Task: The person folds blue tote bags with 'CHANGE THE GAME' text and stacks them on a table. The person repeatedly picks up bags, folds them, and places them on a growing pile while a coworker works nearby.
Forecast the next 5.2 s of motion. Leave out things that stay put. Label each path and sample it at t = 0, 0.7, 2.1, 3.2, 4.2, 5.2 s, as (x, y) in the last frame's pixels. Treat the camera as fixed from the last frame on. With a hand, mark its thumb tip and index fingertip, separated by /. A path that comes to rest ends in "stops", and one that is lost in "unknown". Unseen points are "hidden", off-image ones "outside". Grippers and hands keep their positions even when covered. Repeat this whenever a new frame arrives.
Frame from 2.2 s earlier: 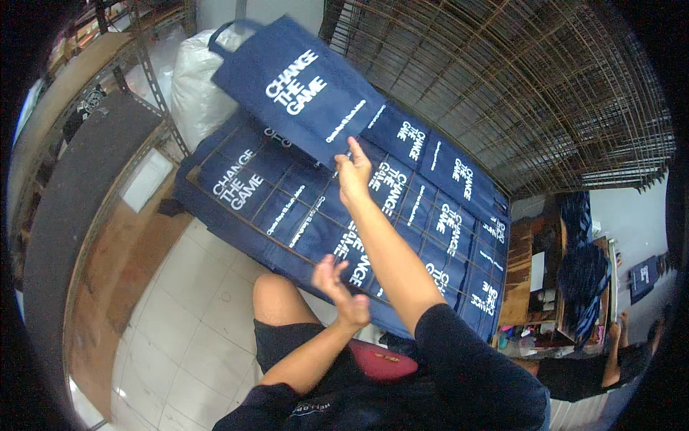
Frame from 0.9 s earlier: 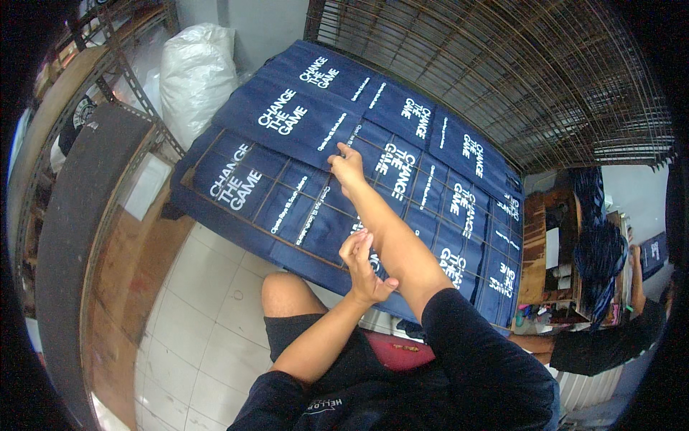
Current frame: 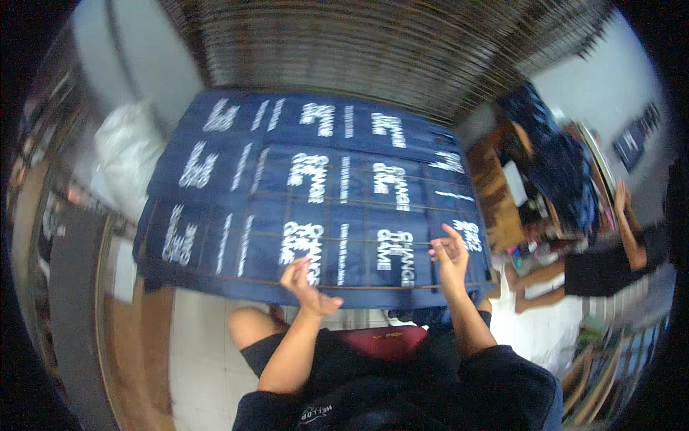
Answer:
navy printed tote bag: hidden (622, 186) (506, 227) (330, 163) (310, 169) (303, 177)
left hand: (342, 300)/(302, 260) (387, 349)/(383, 336) (404, 284)/(440, 278) (246, 171)/(251, 159) (241, 195)/(237, 188) (239, 201)/(232, 197)
right hand: (435, 241)/(443, 225) (579, 243)/(572, 236) (602, 255)/(604, 185) (446, 154)/(441, 149) (409, 180)/(418, 175) (405, 198)/(419, 191)

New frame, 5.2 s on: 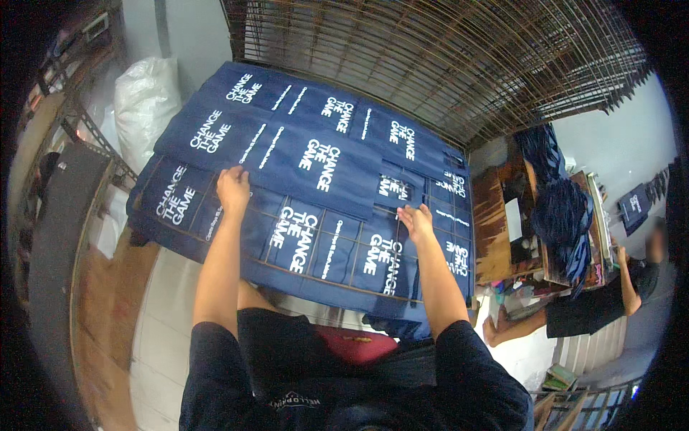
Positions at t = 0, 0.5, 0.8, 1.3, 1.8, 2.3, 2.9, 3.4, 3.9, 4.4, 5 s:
left hand: (247, 172)/(241, 166) (248, 181)/(233, 167) (326, 322)/(322, 315) (350, 339)/(345, 332) (351, 356)/(340, 347) (351, 347)/(335, 343) (353, 342)/(338, 342) (355, 341)/(339, 341) stops
right hand: (408, 208)/(422, 205) (419, 207)/(427, 206) (460, 263)/(467, 255) (424, 382)/(435, 362) (426, 378)/(435, 359) stops

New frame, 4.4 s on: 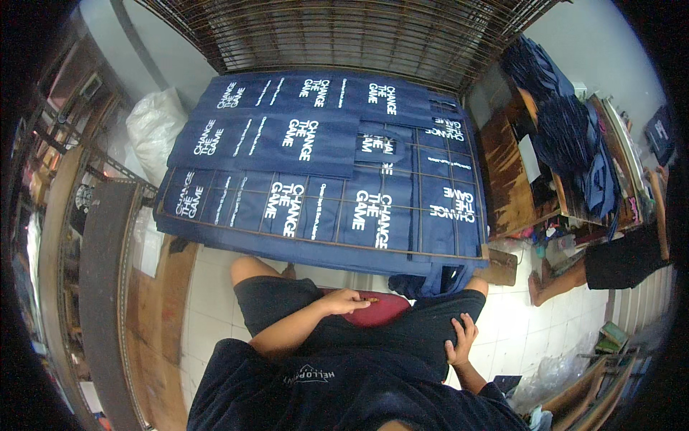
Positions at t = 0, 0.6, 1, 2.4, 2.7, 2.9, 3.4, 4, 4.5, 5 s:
navy printed tote bag: hidden hidden hidden hidden hidden hidden hidden (618, 138) (604, 141) hidden
left hand: (370, 304)/(356, 309) (368, 302)/(356, 307) (369, 302)/(356, 308) (362, 290)/(356, 300) (362, 290)/(356, 300) (361, 289)/(356, 299) (354, 287)/(349, 297) (351, 282)/(346, 293) (350, 285)/(343, 295) (427, 302)/(441, 311)
right hand: (446, 341)/(455, 320) (444, 340)/(453, 319) (445, 342)/(453, 321) (444, 342)/(453, 322) (444, 342)/(453, 321) (441, 344)/(452, 321) (452, 348)/(438, 316) (614, 228)/(596, 213) (613, 164)/(612, 165) unknown

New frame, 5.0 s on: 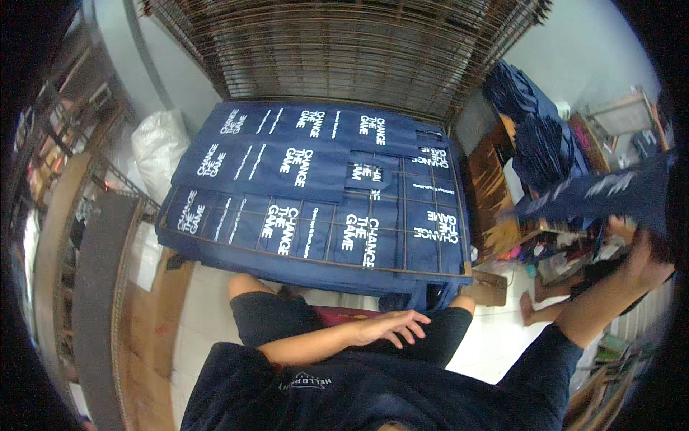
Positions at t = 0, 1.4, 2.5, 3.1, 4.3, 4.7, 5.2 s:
left hand: (411, 313)/(426, 324) (327, 230)/(315, 209) (360, 334)/(359, 321) (355, 334)/(356, 321) (354, 324)/(354, 321) (354, 323)/(353, 321) (346, 321)/(346, 319)

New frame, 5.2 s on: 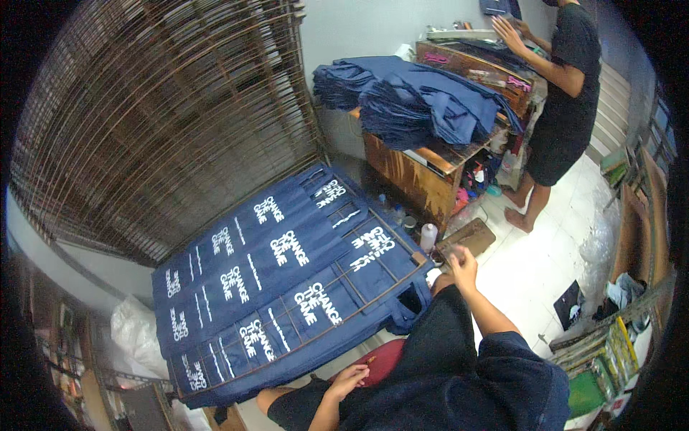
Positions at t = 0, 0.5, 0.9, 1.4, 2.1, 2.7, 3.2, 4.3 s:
navy printed tote bag: hidden (485, 53) (485, 53) (461, 14) (326, 277) (195, 272) (139, 347) (199, 369)
left hand: (366, 370)/(367, 368) (359, 369)/(360, 367) (357, 370)/(358, 368) (347, 354)/(340, 339) (248, 299)/(248, 251) (140, 254)/(151, 247) (107, 371)/(108, 369) (194, 400)/(185, 402)
right hand: (453, 256)/(457, 248) (507, 110)/(499, 115) (504, 94)/(481, 103) (455, 1)/outside (333, 177)/(285, 169) (309, 308)/(299, 321) (201, 349)/(200, 316) (233, 350)/(235, 336)

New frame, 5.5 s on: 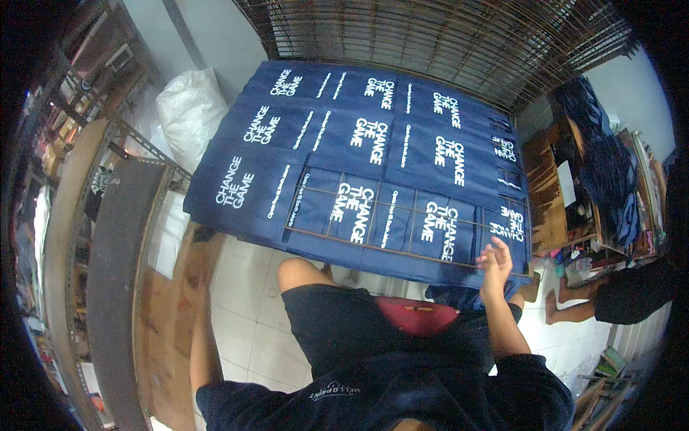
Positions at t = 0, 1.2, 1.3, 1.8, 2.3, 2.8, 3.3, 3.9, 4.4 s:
navy printed tote bag: hidden hidden hidden (640, 192) (652, 184) (543, 198) (365, 174) (357, 205) (354, 203)
left hand: (204, 273)/(188, 267) (400, 329)/(393, 313) (399, 330)/(392, 313) (397, 325)/(391, 311) (433, 326)/(427, 313) (455, 364)/(466, 352) (300, 257)/(322, 236) (315, 241)/(297, 238) (307, 238)/(292, 236)
right hand: (488, 246)/(491, 238) (619, 259)/(619, 257) (620, 258)/(620, 255) (652, 248)/(635, 231) unknown

